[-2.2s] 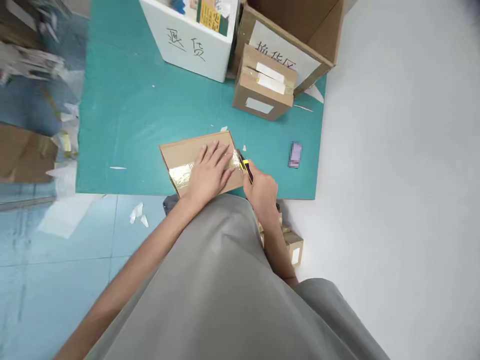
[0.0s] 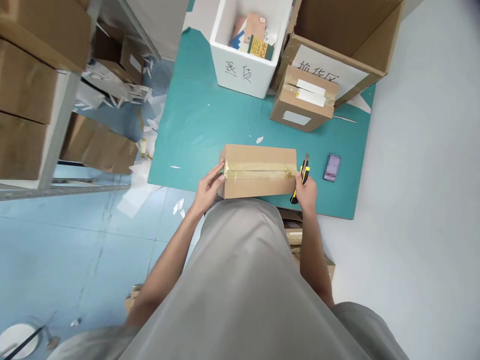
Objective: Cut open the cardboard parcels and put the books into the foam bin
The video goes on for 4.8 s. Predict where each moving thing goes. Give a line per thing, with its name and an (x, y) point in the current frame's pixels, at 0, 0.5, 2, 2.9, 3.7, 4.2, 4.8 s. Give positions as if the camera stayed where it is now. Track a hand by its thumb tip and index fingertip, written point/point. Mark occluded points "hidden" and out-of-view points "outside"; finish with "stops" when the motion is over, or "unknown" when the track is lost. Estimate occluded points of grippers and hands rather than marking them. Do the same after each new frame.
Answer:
taped cardboard parcel: (259, 171) (266, 173) (265, 172) (264, 175) (245, 166) (266, 164) (267, 165)
yellow and black utility knife: (301, 178) (282, 171) (280, 174) (313, 178) (288, 183) (305, 158) (256, 178)
left hand: (225, 177)/(227, 163) (238, 181)/(236, 166) (236, 180)/(237, 165) (241, 171)/(238, 157) (209, 165)/(211, 165) (237, 160)/(238, 154) (240, 158)/(237, 150)
right hand: (298, 173)/(295, 181) (280, 176)/(283, 169) (284, 177)/(281, 174) (318, 181)/(317, 177) (282, 176)/(284, 183) (293, 161)/(296, 165) (258, 186)/(257, 165)

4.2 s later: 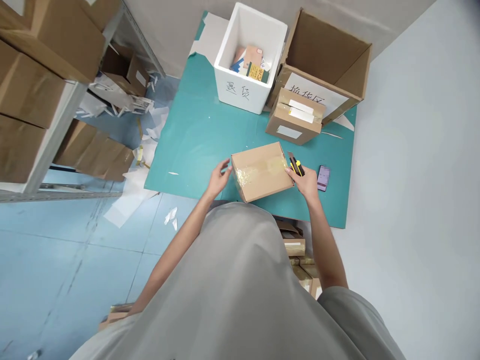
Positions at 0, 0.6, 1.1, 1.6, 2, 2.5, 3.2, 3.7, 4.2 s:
yellow and black utility knife: (297, 167) (253, 184) (240, 183) (244, 196) (241, 182) (242, 188) (300, 183) (292, 188) (289, 184)
left hand: (235, 167)/(236, 162) (238, 165)/(235, 158) (237, 165)/(234, 158) (237, 165)/(235, 158) (238, 165)/(235, 159) (239, 169)/(236, 163) (236, 162)/(236, 157) (244, 160)/(239, 150) (246, 162)/(239, 151)
right hand: (286, 169)/(289, 173) (254, 190)/(253, 172) (244, 192)/(243, 173) (251, 204)/(246, 185) (245, 191)/(243, 172) (247, 199)/(245, 181) (300, 183)/(309, 172) (293, 193)/(298, 181) (290, 190)/(294, 176)

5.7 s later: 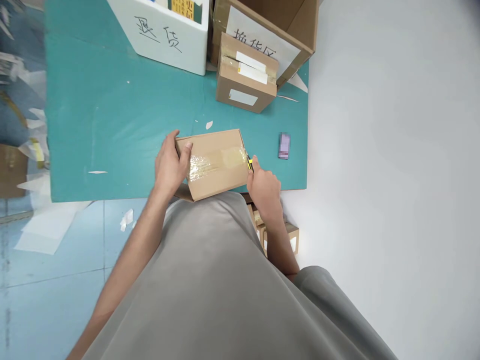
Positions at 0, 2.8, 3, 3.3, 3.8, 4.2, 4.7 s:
taped cardboard parcel: (214, 165) (231, 161) (236, 163) (224, 161) (185, 158) (193, 145) (193, 148)
yellow and black utility knife: (251, 166) hidden hidden hidden (266, 174) stops
left hand: (191, 145)/(181, 131) (191, 168)/(193, 175) (195, 170)/(202, 172) (177, 167)/(185, 162) (150, 159)/(138, 146) (158, 154)/(147, 138) (160, 180)/(164, 160)
right hand: (253, 173)/(256, 157) (260, 161)/(265, 153) (263, 162)/(262, 156) (260, 157)/(257, 152) (226, 154)/(224, 150) (225, 151)/(234, 129) (227, 107)/(231, 96)

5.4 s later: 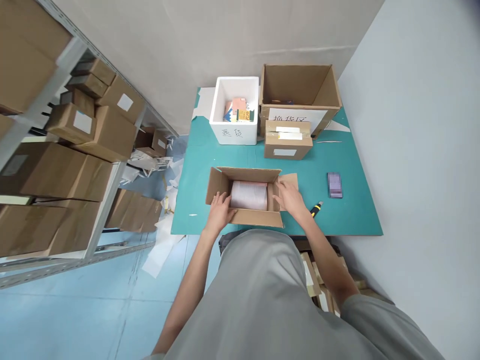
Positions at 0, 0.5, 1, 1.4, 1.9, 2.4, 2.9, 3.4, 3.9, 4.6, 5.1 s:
taped cardboard parcel: (251, 197) (253, 201) (252, 201) (252, 201) (253, 202) (250, 201) (228, 192) stops
black and orange book: hidden hidden hidden hidden hidden (243, 197) (224, 183) (197, 180) (115, 223) (38, 292) outside
white foam wrapping sleeve: (249, 195) (255, 198) (253, 198) (253, 198) (253, 197) (253, 197) (229, 190) (217, 187) (155, 208) (121, 253) (67, 203)
left hand: (234, 210)/(232, 197) (249, 209)/(246, 189) (247, 199)/(244, 195) (244, 200)/(239, 196) unknown
right hand: (275, 195)/(274, 183) (261, 216)/(270, 187) (263, 216)/(270, 188) (263, 216)/(270, 189) (263, 216)/(270, 189) (259, 209)/(270, 181) (247, 201)/(238, 184) (223, 207)/(220, 198) (163, 232)/(175, 233) (143, 245)/(148, 240) (90, 200)/(101, 200)

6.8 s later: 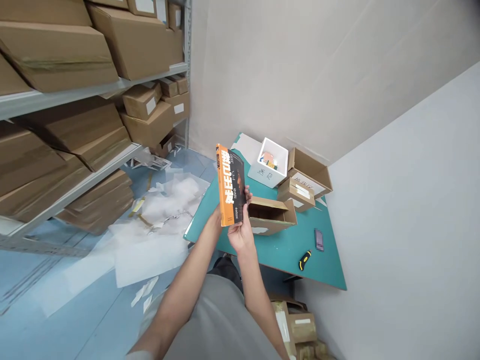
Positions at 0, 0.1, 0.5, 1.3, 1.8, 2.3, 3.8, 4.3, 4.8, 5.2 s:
black and orange book: (231, 186) (233, 185) (233, 185) (265, 194) (284, 198) (266, 193) (286, 210) (245, 196) (228, 200) (260, 199)
left hand: (238, 186)/(247, 185) (238, 187)/(241, 187) (235, 187)/(226, 183) (257, 196)/(258, 195) (278, 227)/(284, 208) (258, 195)/(258, 193) (290, 232)/(291, 224) (245, 193)/(245, 193) (243, 201)/(243, 203) (245, 195)/(242, 189)
right hand: (244, 205)/(239, 200) (244, 206)/(234, 208) (241, 216)/(248, 204) (276, 217)/(278, 209) (288, 207)/(284, 201) (285, 205)/(292, 196) unknown

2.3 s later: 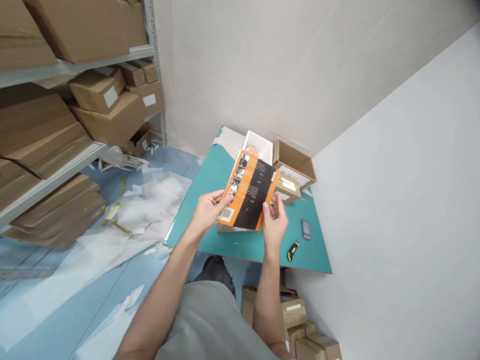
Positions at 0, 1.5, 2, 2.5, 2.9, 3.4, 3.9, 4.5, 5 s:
black and orange book: (248, 191) (269, 207) (227, 195) (207, 202) (242, 197) (251, 218) (266, 243) (293, 194) (302, 162)
left hand: (236, 196)/(237, 193) (272, 233)/(273, 224) (224, 192)/(225, 192) (223, 202)/(224, 203) (224, 196)/(221, 189) (231, 200)/(232, 198) (266, 227)/(264, 221) (300, 191)/(291, 184) (288, 177)/(281, 173)

